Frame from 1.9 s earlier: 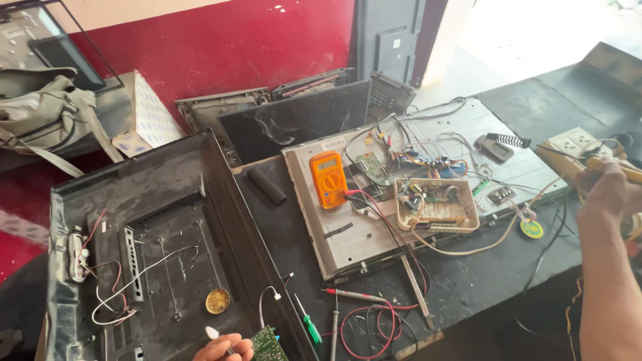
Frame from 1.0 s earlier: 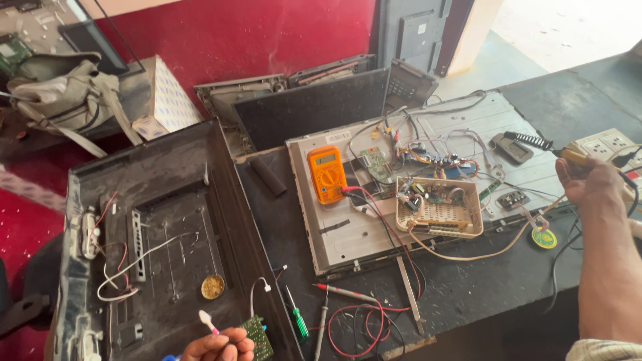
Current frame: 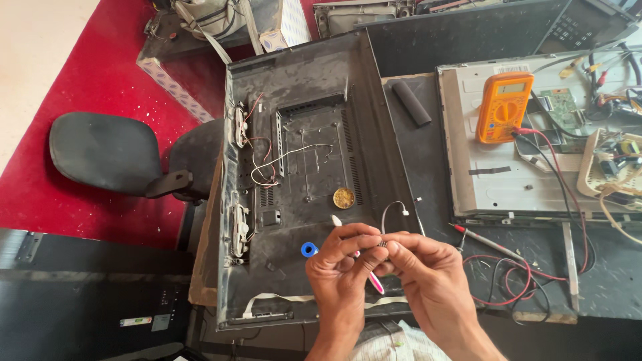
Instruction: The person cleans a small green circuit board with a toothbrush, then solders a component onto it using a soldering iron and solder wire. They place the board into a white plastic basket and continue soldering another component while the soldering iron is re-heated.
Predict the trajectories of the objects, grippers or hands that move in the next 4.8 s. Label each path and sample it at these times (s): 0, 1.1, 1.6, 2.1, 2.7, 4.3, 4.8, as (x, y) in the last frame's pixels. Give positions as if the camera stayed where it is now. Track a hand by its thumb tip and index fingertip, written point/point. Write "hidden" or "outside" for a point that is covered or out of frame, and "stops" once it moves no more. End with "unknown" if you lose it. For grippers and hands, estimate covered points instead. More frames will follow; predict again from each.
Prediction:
left hand: (385, 251)/(375, 239) (381, 246)/(376, 237) (382, 240)/(380, 228) (382, 244)/(380, 232) (393, 240)/(382, 224) (364, 228)/(359, 198) (403, 268)/(394, 220)
right hand: (396, 248)/(381, 240) (396, 239)/(382, 238) (401, 236)/(388, 234) (405, 235)/(394, 230) (407, 233)/(396, 224) (565, 330)/(575, 305) unknown

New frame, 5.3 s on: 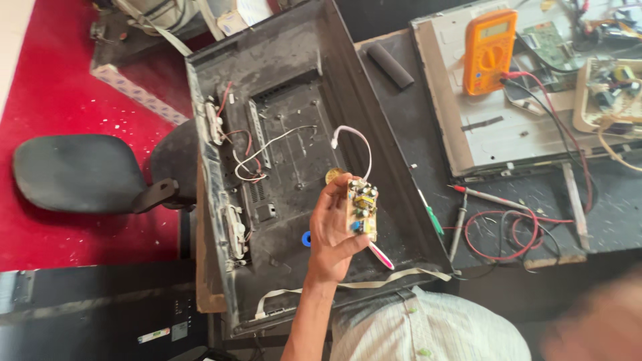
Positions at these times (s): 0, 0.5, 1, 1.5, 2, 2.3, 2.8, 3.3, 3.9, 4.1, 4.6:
small green circuit board with white cable: (362, 210) (333, 220) (335, 227) (330, 238) (335, 248) (333, 251) (334, 256) (333, 270) (340, 288) (341, 293) (341, 303)
small black IC chip: hidden (392, 223) (378, 231) (377, 231) (376, 237) (377, 233) (370, 240) (362, 244) stops
left hand: (372, 238)/(353, 179) (345, 258)/(332, 175) (348, 266)/(332, 180) (348, 271)/(331, 182) (347, 271)/(332, 181) (346, 270)/(330, 182) (346, 274)/(332, 184) (351, 278)/(334, 186) (355, 283)/(337, 188) stops

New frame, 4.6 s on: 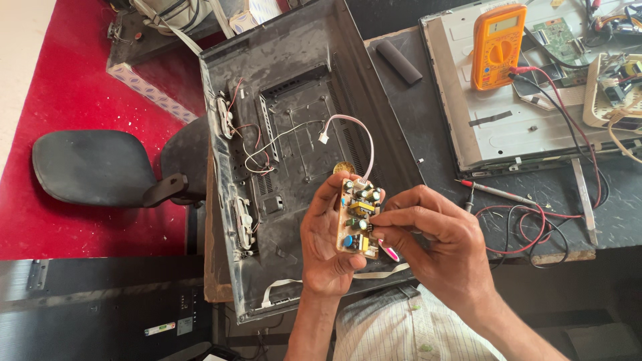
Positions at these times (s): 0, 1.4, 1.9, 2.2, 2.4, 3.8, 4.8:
left hand: (359, 263)/(347, 174) (365, 265)/(351, 175) (364, 265)/(352, 173) (362, 261)/(350, 172) (360, 260)/(349, 171) (342, 250)/(354, 177) (334, 266)/(367, 184)
right hand: (377, 234)/(377, 218) (387, 227)/(379, 216) (387, 225)/(379, 215) (384, 224)/(379, 214) (382, 222)/(376, 212) (370, 231)/(367, 216) (369, 245)/(377, 233)

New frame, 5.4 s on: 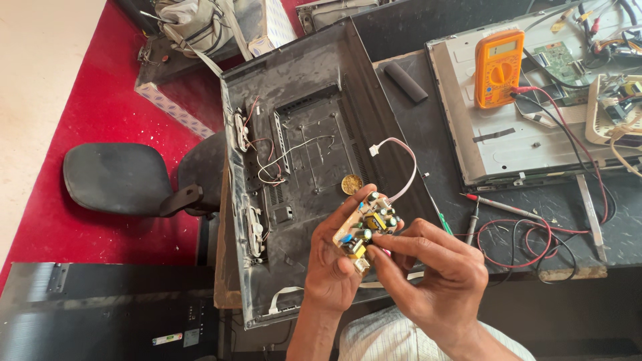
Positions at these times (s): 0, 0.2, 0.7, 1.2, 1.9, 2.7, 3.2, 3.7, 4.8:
small green circuit board with white cable: (366, 230) (366, 227) (365, 220) (364, 214) (362, 211) (361, 212) (362, 210) (363, 211) (358, 214)
left hand: (339, 265)/(370, 190) (341, 261)/(369, 188) (341, 251)/(367, 184) (341, 244)/(367, 180) (341, 238)/(367, 179) (339, 238)/(368, 181) (335, 232)/(368, 181) (326, 231)/(372, 180) (333, 239)/(357, 179)
right hand: (375, 250)/(377, 233) (374, 248)/(376, 232) (374, 241)/(375, 227) (373, 236)/(374, 218) (376, 231)/(372, 217) (374, 234)/(370, 220) (370, 231)/(370, 213) (374, 234)/(379, 221) (373, 235)/(374, 227)

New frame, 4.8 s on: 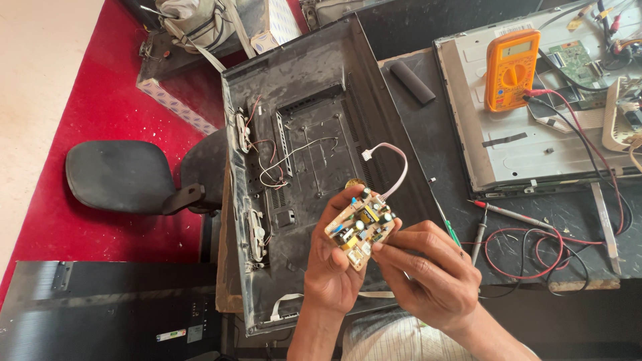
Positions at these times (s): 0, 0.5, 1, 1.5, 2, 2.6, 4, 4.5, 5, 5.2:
small green circuit board with white cable: (361, 228) (360, 230) (385, 214) (382, 222) (382, 222) (391, 221) (406, 224) stops
blue solder wire spool: hidden hidden hidden hidden hidden hidden (314, 260) (337, 280) (345, 248) (357, 244)
left hand: (334, 257)/(360, 189) (334, 260)/(358, 193) (406, 257)/(356, 185) (388, 248)/(363, 198) (388, 248)/(363, 197) (396, 240)/(377, 204) (314, 247)/(312, 240) (343, 272)/(331, 259) (367, 249)/(357, 238) (373, 242)/(372, 237)
right hand: (376, 249)/(378, 242) (369, 255)/(374, 235) (401, 235)/(393, 222) (409, 238)/(400, 241) (412, 239)/(404, 245) (413, 234)/(406, 237) unknown

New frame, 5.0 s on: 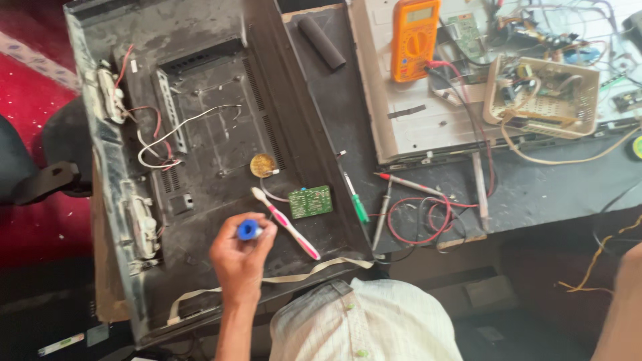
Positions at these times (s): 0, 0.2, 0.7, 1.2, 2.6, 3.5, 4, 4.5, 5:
yellow soldering iron: hidden (523, 234) (415, 256) (404, 250) (396, 243) (384, 251) (378, 254) stops
blue solder wire spool: (249, 231) (261, 226) (291, 213) (300, 207) (311, 209) stops
left hand: (273, 229)/(262, 218) (278, 223)/(277, 217) (293, 212)/(295, 202) (302, 210)/(300, 200) (313, 206)/(312, 199) stops
right hand: (640, 198)/(638, 196) (535, 240)/(538, 240) (426, 258)/(427, 249) (411, 251)/(412, 242) (404, 245)/(404, 235) (386, 257)/(389, 247) (378, 259)/(383, 249) (378, 259)/(383, 249) (371, 262)/(377, 251)

